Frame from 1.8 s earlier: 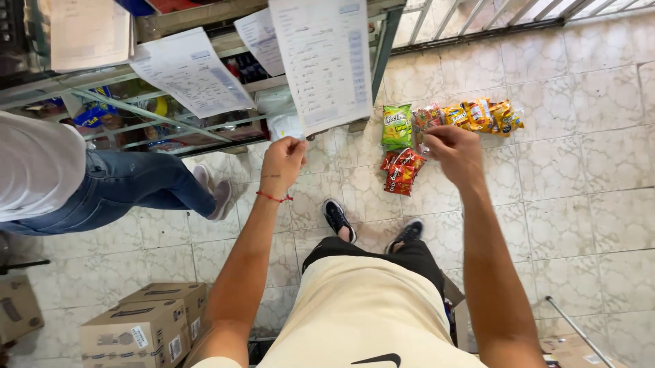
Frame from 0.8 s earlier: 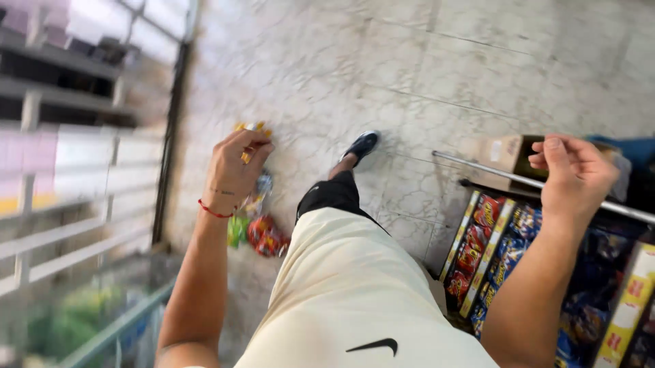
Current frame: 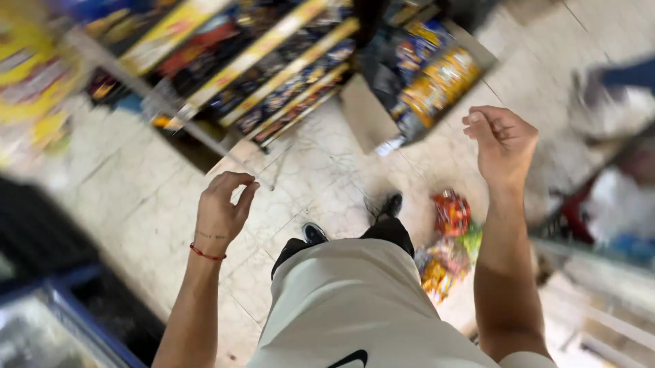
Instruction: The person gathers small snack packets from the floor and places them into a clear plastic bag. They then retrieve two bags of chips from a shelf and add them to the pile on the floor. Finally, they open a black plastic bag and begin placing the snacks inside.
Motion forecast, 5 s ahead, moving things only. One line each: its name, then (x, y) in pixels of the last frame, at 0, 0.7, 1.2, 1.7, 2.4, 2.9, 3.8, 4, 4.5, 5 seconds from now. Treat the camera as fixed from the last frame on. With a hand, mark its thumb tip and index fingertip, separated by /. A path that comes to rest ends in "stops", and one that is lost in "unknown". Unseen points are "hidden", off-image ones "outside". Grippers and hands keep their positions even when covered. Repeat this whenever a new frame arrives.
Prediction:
left hand: (256, 187)/(254, 185) (419, 187)/(414, 182) (502, 201)/(499, 188) (594, 171)/(599, 159) (613, 93)/(614, 89) (611, 122)/(614, 118) (539, 102)/(533, 94) (508, 95)/(497, 91) (511, 43)/(511, 42) (536, 16)/(535, 14)
right hand: (475, 114)/(469, 116) (649, 351)/(640, 342) outside outside outside (642, 355)/(641, 357) outside outside (648, 66)/(648, 63) (534, 2)/outside

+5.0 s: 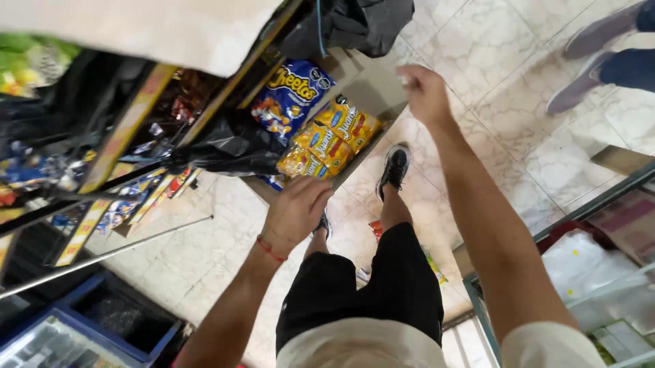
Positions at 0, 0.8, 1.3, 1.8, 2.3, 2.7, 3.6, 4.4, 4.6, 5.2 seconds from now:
black plastic bag: (363, 22) (375, 39) (357, 112) (343, 139) (357, 183) (370, 198) (360, 201) (345, 216) (331, 235) outside
left hand: (331, 192)/(332, 186) (342, 169)/(341, 164) (381, 161)/(367, 144) (347, 157)/(348, 154) (383, 210)/(377, 184) (418, 221)/(402, 183) (421, 240)/(405, 198) (407, 234)/(414, 238) (406, 269)/(411, 272) outside
right hand: (408, 78)/(397, 69) (394, 66)/(393, 66) (389, 118)/(389, 132) (371, 177)/(377, 168) (402, 289)/(411, 225) (422, 284)/(432, 255) (426, 236)/(438, 226) (435, 260)/(444, 233) (424, 301)/(431, 286) outside

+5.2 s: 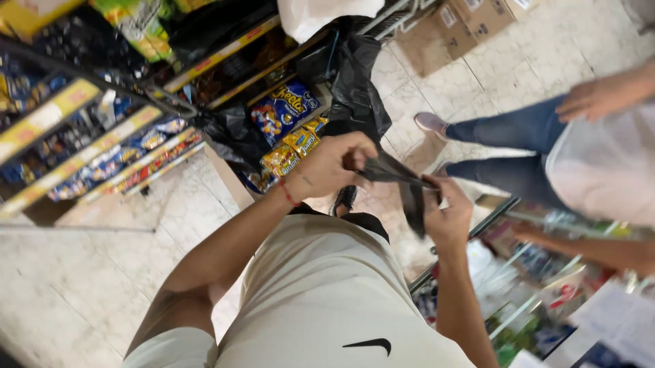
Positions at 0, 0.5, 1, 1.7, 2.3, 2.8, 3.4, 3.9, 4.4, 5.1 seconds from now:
black plastic bag: (370, 133) (337, 218) outside outside outside outside outside outside (248, 361) outside
left hand: (370, 184)/(371, 159) (296, 228)/(297, 220) outside outside outside outside outside outside (242, 290)/(253, 281) (347, 306)/(354, 298)
right hand: (427, 188)/(421, 178) (343, 298)/(346, 295) outside outside outside outside outside outside outside outside

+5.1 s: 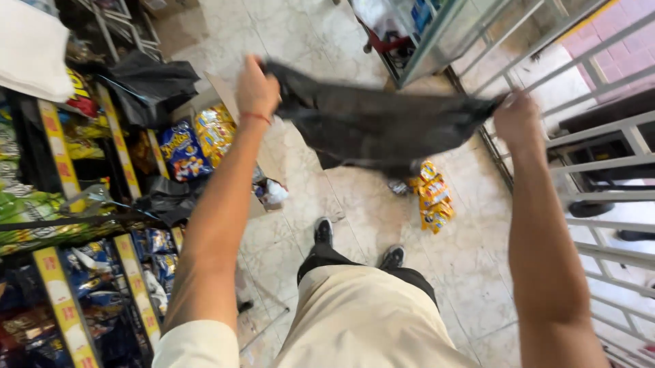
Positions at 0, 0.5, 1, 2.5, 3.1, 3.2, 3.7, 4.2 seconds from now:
black plastic bag: (379, 125) (396, 146) (364, 161) (340, 186) (342, 214) (342, 208) (335, 192) (334, 191)
green Choclitos chip bag: (400, 126) (400, 126) (400, 126) (381, 189) (362, 218) (353, 218) hidden hidden
left hand: (266, 76)/(260, 67) (320, 203)/(318, 204) (321, 152)/(321, 152) (330, 182)/(334, 186) (338, 201)/(340, 207) (343, 199)/(342, 220) (337, 224)/(335, 234) (329, 233)/(329, 241)
right hand: (495, 112)/(501, 108) (455, 195)/(452, 190) (416, 174)/(411, 166) (395, 171)/(383, 166) (359, 204)/(354, 194) (350, 204)/(349, 198) (348, 179)/(347, 178) (358, 192)/(353, 185)

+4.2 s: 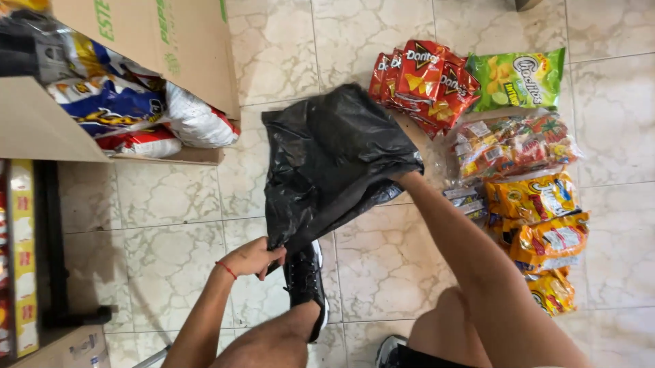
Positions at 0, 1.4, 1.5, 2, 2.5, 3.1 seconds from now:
black plastic bag: (333, 164) (340, 160) (335, 172) (324, 300) (286, 325) (295, 299)
green Choclitos chip bag: (516, 81) (543, 157) (486, 218) (364, 291) hidden hidden
left hand: (288, 252)/(280, 269) (331, 220)/(320, 241) (327, 234)/(319, 261) outside outside outside
right hand: (381, 183)/(379, 167) (589, 181)/(584, 164) (522, 212)/(524, 208) (383, 247)/(378, 236) (345, 247)/(340, 237) (361, 283)/(353, 251)

